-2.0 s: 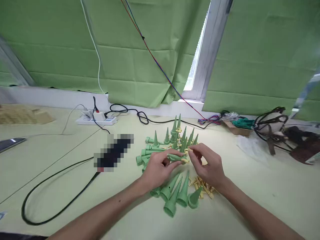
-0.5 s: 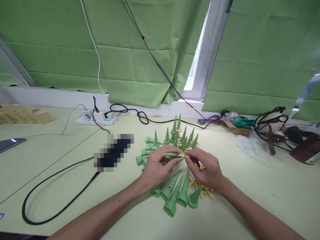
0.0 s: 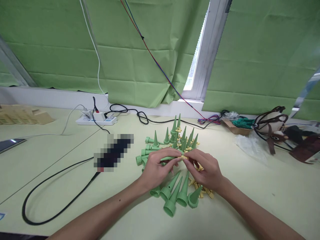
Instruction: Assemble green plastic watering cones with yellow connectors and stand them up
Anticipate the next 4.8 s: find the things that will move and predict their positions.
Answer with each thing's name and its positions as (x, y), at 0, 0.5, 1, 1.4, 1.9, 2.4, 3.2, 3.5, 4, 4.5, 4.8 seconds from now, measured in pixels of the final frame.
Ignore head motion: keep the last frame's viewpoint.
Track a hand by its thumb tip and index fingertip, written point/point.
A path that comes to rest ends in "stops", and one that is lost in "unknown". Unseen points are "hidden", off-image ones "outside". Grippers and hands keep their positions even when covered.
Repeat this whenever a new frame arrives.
right hand: (187, 159)/(184, 160) (186, 160)/(182, 160) (186, 160)/(182, 159) (186, 160)/(182, 158) (185, 158)/(181, 156) (184, 157)/(181, 157) (183, 155)/(192, 165) (183, 154)/(192, 166) (183, 157)/(179, 157) (184, 155)/(184, 161) (183, 154)/(189, 164)

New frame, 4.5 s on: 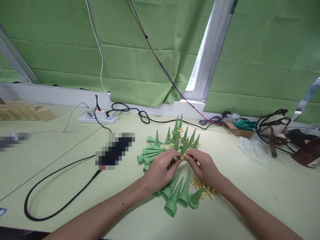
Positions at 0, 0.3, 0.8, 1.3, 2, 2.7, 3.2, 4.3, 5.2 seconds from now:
right hand: (187, 156)/(187, 162) (185, 155)/(192, 165) (185, 154)/(192, 167) (186, 158)/(182, 158) (186, 156)/(194, 166) (185, 159)/(182, 158) stops

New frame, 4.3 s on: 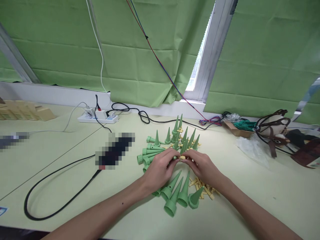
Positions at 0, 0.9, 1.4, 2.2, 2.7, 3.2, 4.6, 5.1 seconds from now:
right hand: (184, 159)/(181, 159) (184, 159)/(181, 158) (183, 159)/(186, 165) (184, 160)/(181, 160) (183, 161)/(180, 157) (184, 160)/(181, 160) (185, 157)/(180, 155) (185, 158)/(182, 157)

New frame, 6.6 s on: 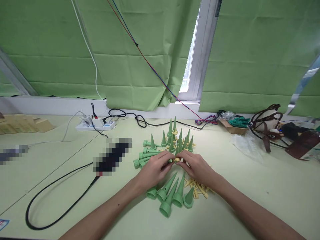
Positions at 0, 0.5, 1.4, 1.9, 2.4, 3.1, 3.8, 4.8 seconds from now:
right hand: (178, 162)/(175, 160) (177, 162)/(178, 165) (178, 162)/(179, 165) (178, 162)/(177, 163) (178, 162)/(177, 163) (178, 163)/(180, 166) (178, 162)/(177, 163) (178, 163)/(181, 167)

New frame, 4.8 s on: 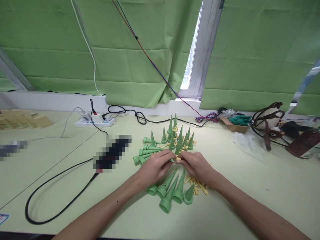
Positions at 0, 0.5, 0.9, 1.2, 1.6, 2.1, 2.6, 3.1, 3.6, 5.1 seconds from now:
green plastic watering cone: (171, 160) (172, 160) (171, 159) (171, 159) (170, 160) (159, 147) (149, 120) (157, 131) (159, 135) (159, 135)
small yellow connector: (178, 159) (178, 159) (178, 158) (177, 158) (176, 158) (169, 148) (155, 117) (161, 128) hidden hidden
left hand: (172, 160)/(177, 162) (172, 161)/(178, 162) (172, 160)/(177, 161) (172, 160)/(177, 160) (174, 162)/(177, 157) (162, 144)/(167, 148) (153, 116)/(151, 119) (161, 127)/(158, 130) (167, 130)/(157, 135) (148, 139)/(150, 137)

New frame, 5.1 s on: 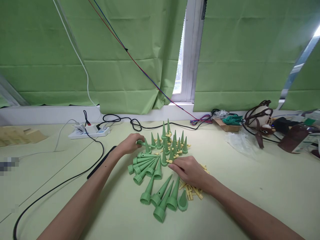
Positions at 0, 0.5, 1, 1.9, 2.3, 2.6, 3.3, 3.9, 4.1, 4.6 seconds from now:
green plastic watering cone: (142, 143) (149, 129) (166, 161) (163, 158) (162, 156) (162, 156) (162, 160) (161, 158) (159, 157) (159, 155)
small yellow connector: (170, 161) (170, 161) (176, 156) hidden hidden hidden hidden hidden hidden hidden
left hand: (143, 147)/(144, 144) (145, 133)/(147, 131) (167, 164)/(166, 163) (165, 163)/(161, 166) (164, 161)/(162, 164) (164, 161)/(162, 164) (168, 163)/(164, 167) (167, 159)/(161, 166) (165, 158)/(158, 165) (164, 157)/(158, 164)
right hand: (170, 164)/(179, 174) (171, 163)/(181, 173) (178, 156)/(183, 166) (173, 169)/(170, 169) (174, 167)/(171, 167) (174, 167)/(171, 167) (181, 159)/(186, 165) (184, 155)/(188, 162) (183, 157)/(187, 164) (186, 158)/(190, 165)

